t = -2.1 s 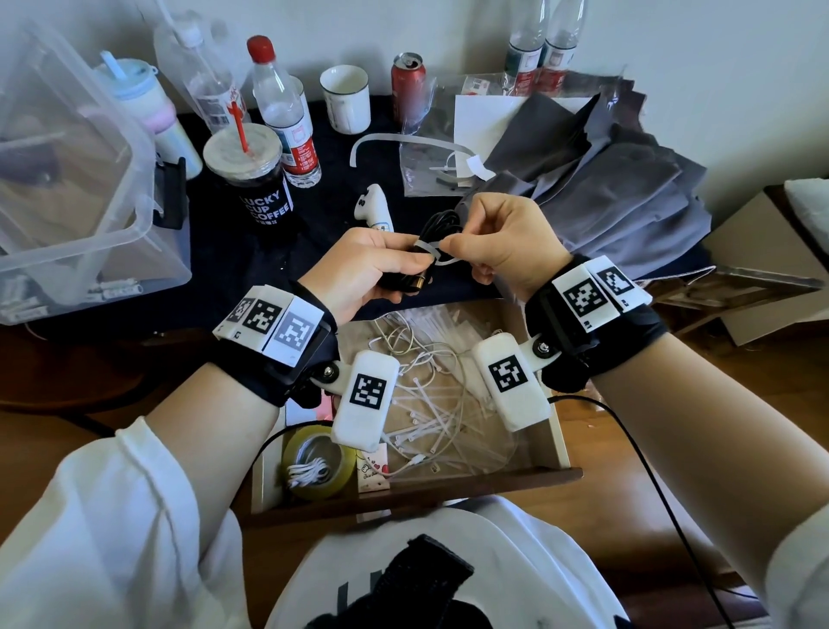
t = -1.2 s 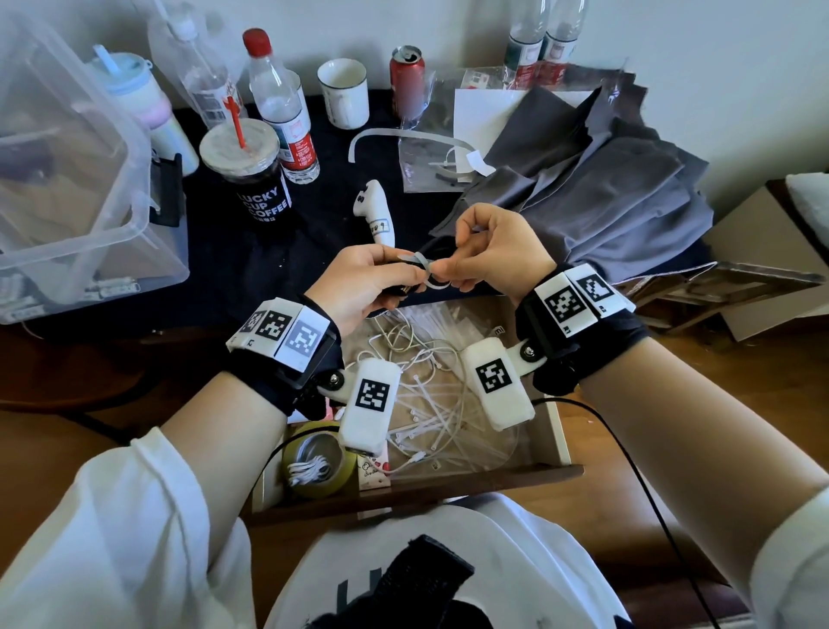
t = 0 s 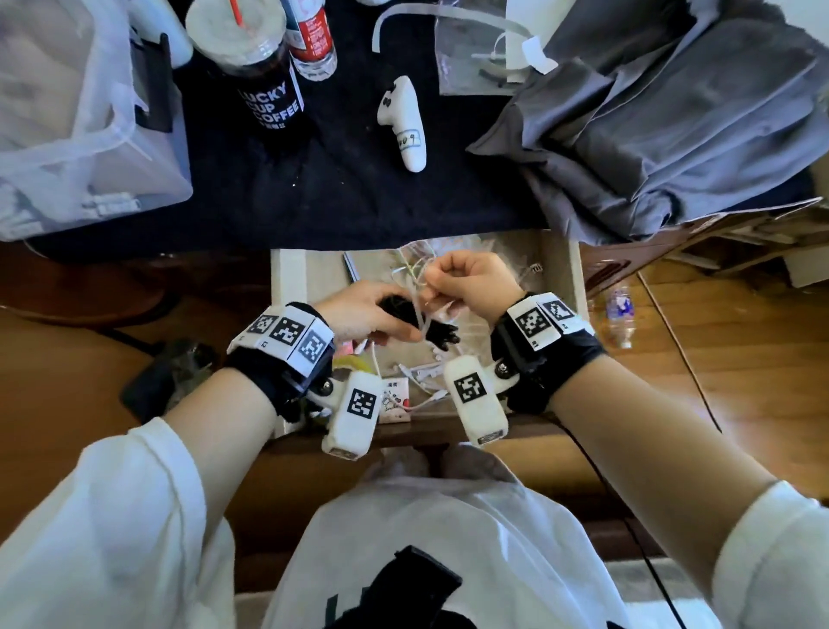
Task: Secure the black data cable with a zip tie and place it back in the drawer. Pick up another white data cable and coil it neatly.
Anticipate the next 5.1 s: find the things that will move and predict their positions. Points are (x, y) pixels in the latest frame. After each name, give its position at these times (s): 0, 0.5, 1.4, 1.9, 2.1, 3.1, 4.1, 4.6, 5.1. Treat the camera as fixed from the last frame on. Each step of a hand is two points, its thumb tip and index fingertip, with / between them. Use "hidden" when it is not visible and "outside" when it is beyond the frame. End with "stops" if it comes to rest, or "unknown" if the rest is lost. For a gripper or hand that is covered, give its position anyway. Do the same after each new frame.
coiled black cable with zip tie: (417, 320) (332, 395) hidden hidden hidden hidden (328, 399) hidden hidden
thick white data cable: (417, 279) (417, 279) (417, 279) (436, 296) (433, 274) (390, 189) (417, 142) (413, 176) (441, 174)
left hand: (416, 341)/(422, 321) (338, 382)/(333, 373) (391, 353)/(382, 359) (422, 301)/(441, 297) (421, 241)/(446, 237) (377, 151)/(374, 122) (384, 124)/(401, 144) (373, 157)/(393, 164) (414, 223)/(417, 147)
right hand: (428, 268)/(433, 278) (469, 339)/(464, 342) (506, 351)/(502, 352) (453, 309)/(441, 274) (438, 291)/(435, 287) (405, 295)/(411, 252) (500, 140)/(482, 139) (516, 170)/(505, 167) (506, 176)/(505, 167)

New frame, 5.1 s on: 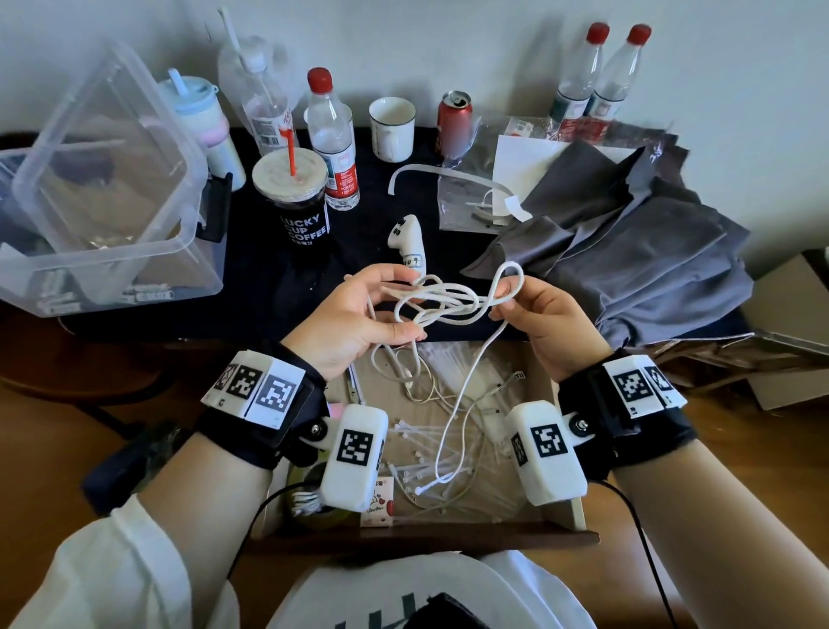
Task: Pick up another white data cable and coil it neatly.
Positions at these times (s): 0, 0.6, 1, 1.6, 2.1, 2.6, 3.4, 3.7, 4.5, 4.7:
thick white data cable: (440, 303) (442, 321) (446, 330) (430, 333) (411, 311) (406, 283) (435, 320) (446, 339) (435, 301) (427, 293)
left hand: (416, 334)/(422, 278) (411, 340)/(416, 296) (396, 342)/(438, 321) (404, 310)/(416, 309) (361, 299)/(370, 299) (358, 277)/(373, 291) (429, 327)/(438, 302) (451, 339)/(466, 320) (412, 251)/(460, 271) (425, 278)/(432, 287)
right hand: (490, 303)/(488, 298) (512, 276)/(517, 273) (501, 284)/(502, 281) (438, 332)/(448, 336) (470, 313)/(466, 325) (512, 314)/(509, 316) (490, 286)/(489, 291) (463, 309)/(458, 303) (420, 353)/(428, 330) (431, 317)/(438, 312)

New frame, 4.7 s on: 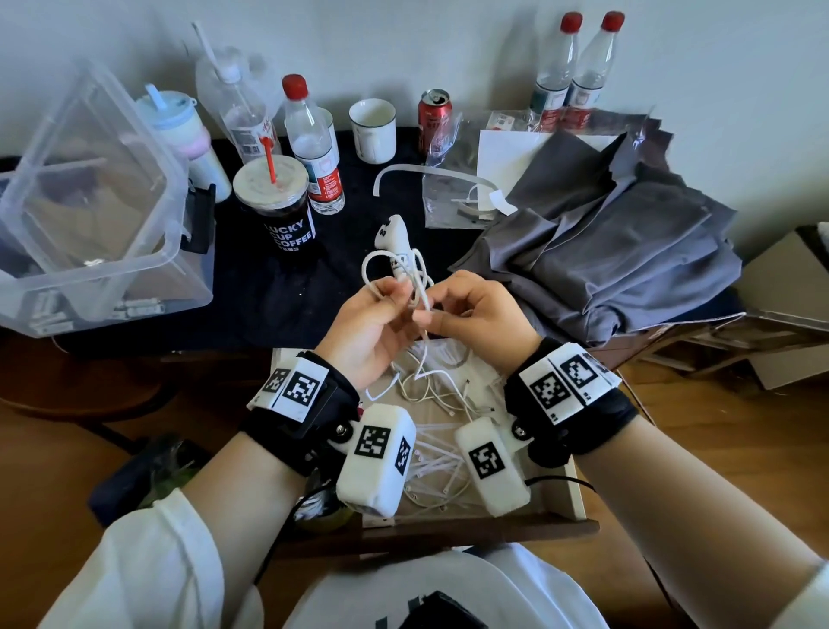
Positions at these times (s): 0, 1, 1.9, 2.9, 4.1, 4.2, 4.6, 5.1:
thick white data cable: (411, 292) (419, 301) (420, 315) (413, 316) (416, 334) (423, 334) (433, 314) (436, 298)
left hand: (404, 277)/(411, 285) (401, 300)/(392, 286) (400, 298)/(393, 294) (393, 299)/(387, 293) (379, 285)/(392, 294) (392, 282)/(406, 293) (391, 276)/(405, 296) (403, 326)/(405, 316)
right hand: (412, 315)/(417, 310) (444, 313)/(446, 300) (418, 344)/(413, 319) (442, 263)/(435, 280) (476, 357)/(482, 354) (463, 358)/(467, 343) (467, 317)/(466, 335) (497, 275)/(485, 286)

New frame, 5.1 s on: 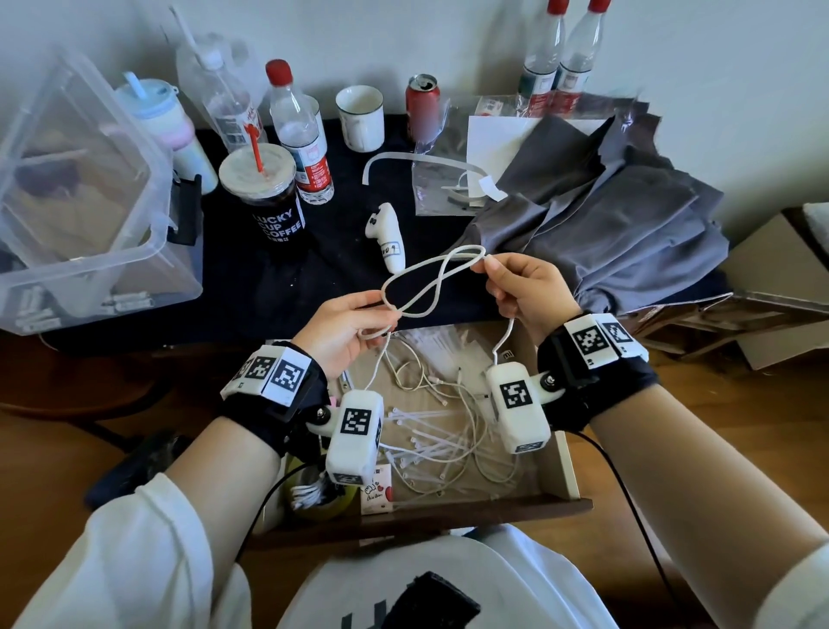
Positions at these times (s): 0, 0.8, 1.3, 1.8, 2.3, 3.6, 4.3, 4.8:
thick white data cable: (427, 283) (414, 338) (406, 328) (412, 358) (423, 288) (406, 263) (436, 285) (422, 323)
left hand: (395, 312)/(396, 302) (360, 346)/(363, 338) (359, 370)/(361, 368) (363, 293)/(386, 306) (346, 261)/(360, 271) (401, 299)/(410, 311) (408, 296)/(418, 320) (417, 298)/(421, 329)
right hand: (488, 258)/(475, 270) (525, 233)/(522, 253) (527, 216)/(521, 236) (463, 312)/(471, 289) (486, 265)/(486, 288) (452, 245)/(439, 264) (456, 259)/(452, 272) (414, 307)/(415, 316)

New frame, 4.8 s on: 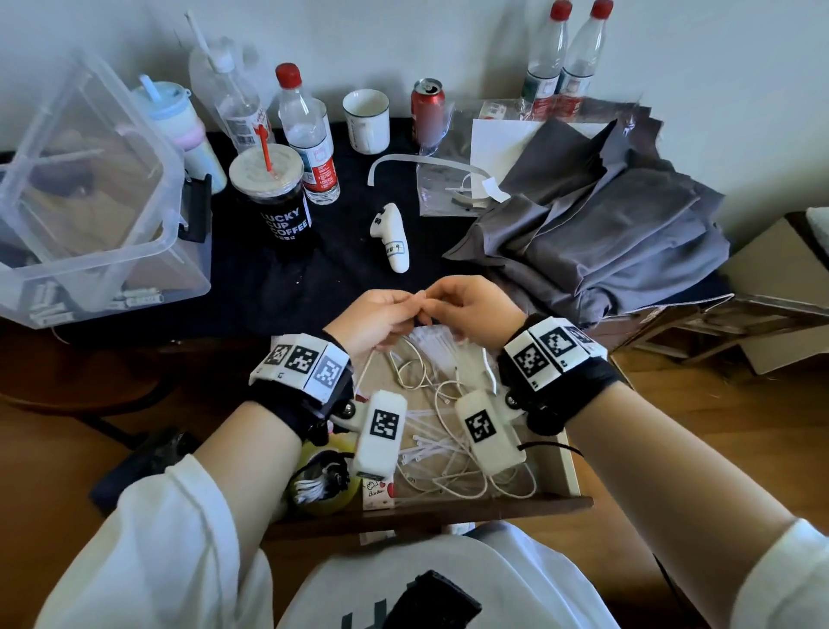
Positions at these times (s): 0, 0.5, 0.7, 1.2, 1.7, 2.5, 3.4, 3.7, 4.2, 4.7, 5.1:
thick white data cable: (425, 318) (433, 282) (415, 306) (392, 336) (395, 329) (409, 305) (425, 277) (419, 275) (418, 282) (407, 287) (392, 304)
left hand: (420, 294)/(424, 323) (327, 274)/(347, 282) (320, 258)/(342, 243) (352, 278)/(361, 270) (398, 291)/(387, 278) (391, 336)/(426, 307) (409, 250)/(413, 295) (411, 251)/(391, 285) (399, 249)/(398, 284) (393, 220)/(420, 213) (404, 267)/(411, 252)
right hand: (418, 302)/(418, 311) (504, 291)/(501, 304) (462, 330)/(466, 342) (409, 338)/(421, 355) (403, 324)/(413, 328) (429, 277)/(418, 283) (448, 264)/(437, 280) (422, 280)/(431, 302) (455, 251)/(460, 275) (415, 309)/(400, 327) (398, 313)/(395, 323)

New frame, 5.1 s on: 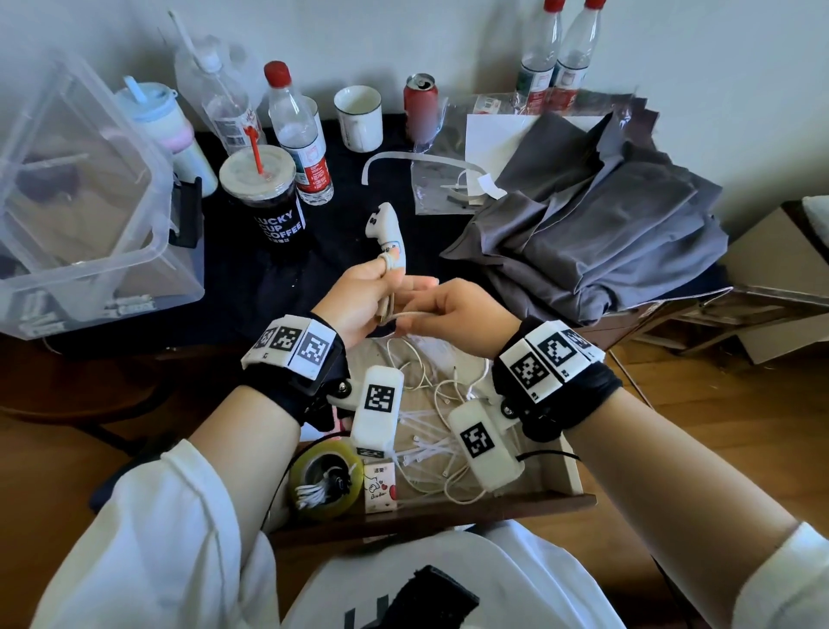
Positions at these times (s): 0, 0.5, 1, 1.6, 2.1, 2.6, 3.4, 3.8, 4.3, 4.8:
thick white data cable: (390, 309) (406, 292) (395, 290) (410, 305) (409, 303) (393, 305) (419, 287) (402, 284) (411, 322) (425, 310)
left hand: (401, 270)/(408, 254) (415, 266)/(435, 303) (407, 243)/(412, 246) (411, 256)/(442, 326) (410, 240)/(442, 234) (410, 283)/(421, 280) (421, 246)/(419, 281) (399, 238)/(412, 241) (426, 299)/(433, 323) (420, 315)/(417, 329)
right hand: (396, 318)/(394, 329) (432, 264)/(430, 275) (390, 326)/(397, 350) (420, 281)/(428, 287) (417, 307)/(414, 325) (400, 326)/(403, 346) (433, 287)/(426, 318) (407, 355)/(409, 367) (427, 333)/(437, 319) (450, 287)/(455, 289)

